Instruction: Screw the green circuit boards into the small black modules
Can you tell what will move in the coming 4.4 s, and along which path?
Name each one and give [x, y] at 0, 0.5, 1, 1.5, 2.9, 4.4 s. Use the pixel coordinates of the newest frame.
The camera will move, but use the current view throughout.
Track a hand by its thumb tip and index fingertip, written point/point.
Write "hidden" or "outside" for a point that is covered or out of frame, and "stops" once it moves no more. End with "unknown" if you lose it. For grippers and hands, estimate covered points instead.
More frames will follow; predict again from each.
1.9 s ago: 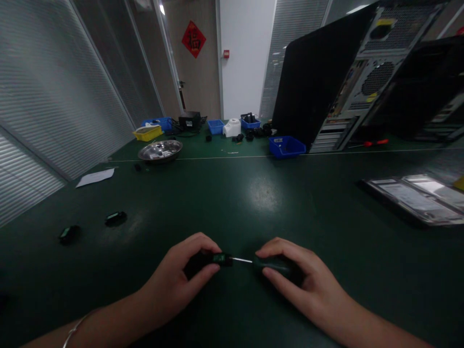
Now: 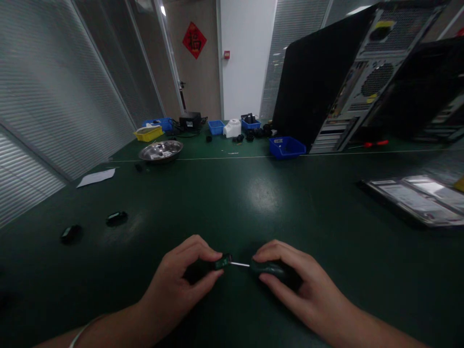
green-handled screwdriver: [265, 269] [265, 267] [264, 265] [268, 259] [274, 275] [268, 273]
small black module: [221, 263] [223, 265] [221, 272] [222, 280] [185, 292] [72, 263]
left hand: [216, 270]/[222, 264] [221, 276]/[223, 266] [223, 282]/[229, 268] [206, 268]/[225, 268] [187, 294]/[200, 281] [45, 284]/[54, 270]
right hand: [264, 275]/[254, 266] [264, 274]/[255, 266] [264, 272]/[255, 261] [266, 262]/[257, 253] [272, 277]/[262, 267] [266, 278]/[256, 265]

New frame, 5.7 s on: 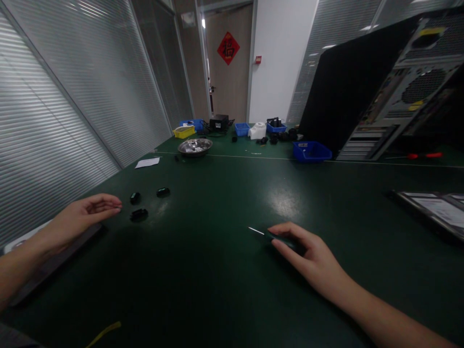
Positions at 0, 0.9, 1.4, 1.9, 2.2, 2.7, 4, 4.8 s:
left hand: [122, 210]/[121, 204] [138, 210]/[140, 205] [137, 210]/[137, 207] [138, 220]/[140, 213] [136, 221]/[137, 215] [136, 219]/[136, 218] [134, 221]/[138, 213] [135, 219]/[142, 213]

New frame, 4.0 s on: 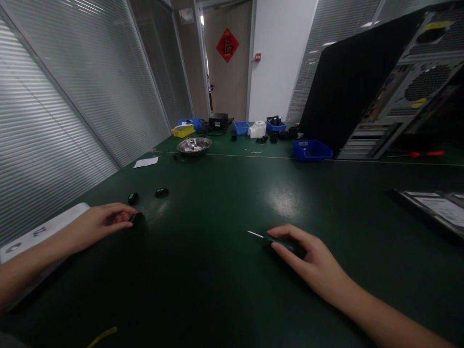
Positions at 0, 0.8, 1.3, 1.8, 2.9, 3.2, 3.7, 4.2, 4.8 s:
small black module: [133, 199] [133, 199] [133, 199] [135, 196] [238, 225] stops
small green circuit board: [131, 197] [131, 197] [131, 197] hidden [240, 227] stops
left hand: [131, 223]/[136, 215] [132, 220]/[140, 215] [131, 218]/[136, 211] [138, 196]/[133, 193] [237, 234]/[246, 229] [236, 235]/[247, 230] [237, 234]/[247, 232] [239, 236]/[249, 231] [240, 239]/[250, 228]
right hand: [275, 243]/[267, 238] [276, 243]/[268, 238] [274, 244]/[267, 238] [275, 244]/[268, 238] [274, 240]/[265, 229] [275, 242]/[266, 231] [276, 239]/[267, 225] [273, 241]/[262, 226] [273, 242]/[262, 228]

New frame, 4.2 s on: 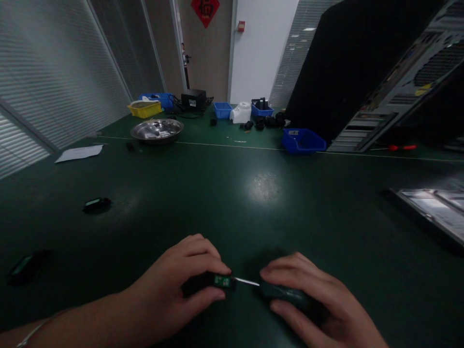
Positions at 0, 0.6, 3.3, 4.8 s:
small black module: [220, 282] [222, 288] [206, 257] [224, 289]
left hand: [219, 288]/[235, 280] [220, 299]/[238, 279] [203, 257]/[230, 250] [223, 298]/[227, 278]
right hand: [274, 296]/[259, 279] [275, 301]/[260, 285] [275, 307]/[262, 284] [275, 305]/[260, 282]

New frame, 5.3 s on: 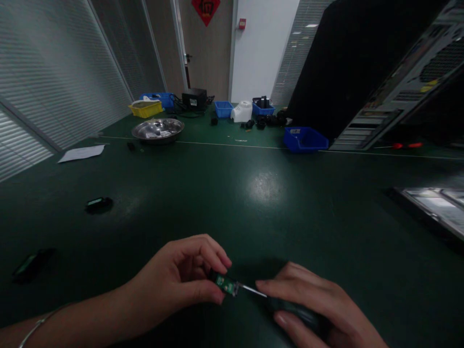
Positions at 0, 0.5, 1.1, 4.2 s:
small black module: [225, 284] [226, 291] [228, 292] [231, 300]
small green circuit board: [227, 285] [227, 291] [228, 292] [230, 299]
left hand: [225, 300]/[222, 280] [226, 311]/[221, 289] [229, 304]/[219, 288] [232, 312]/[220, 293]

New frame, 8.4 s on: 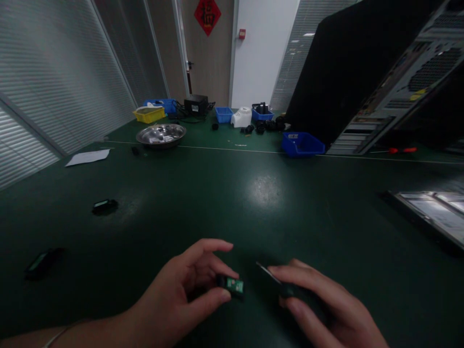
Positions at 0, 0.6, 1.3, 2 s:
green-handled screwdriver: [291, 293] [302, 271] [265, 285] [295, 296]
small black module: [230, 285] [217, 268] [216, 287] [215, 304]
small green circuit board: [235, 285] [251, 263] hidden hidden
left hand: [229, 294]/[233, 251] [214, 279]/[228, 258] [226, 307]/[231, 275] [224, 335]/[245, 296]
right hand: [285, 303]/[267, 275] [304, 278]/[288, 263] [259, 291]/[240, 289] [285, 306]/[258, 299]

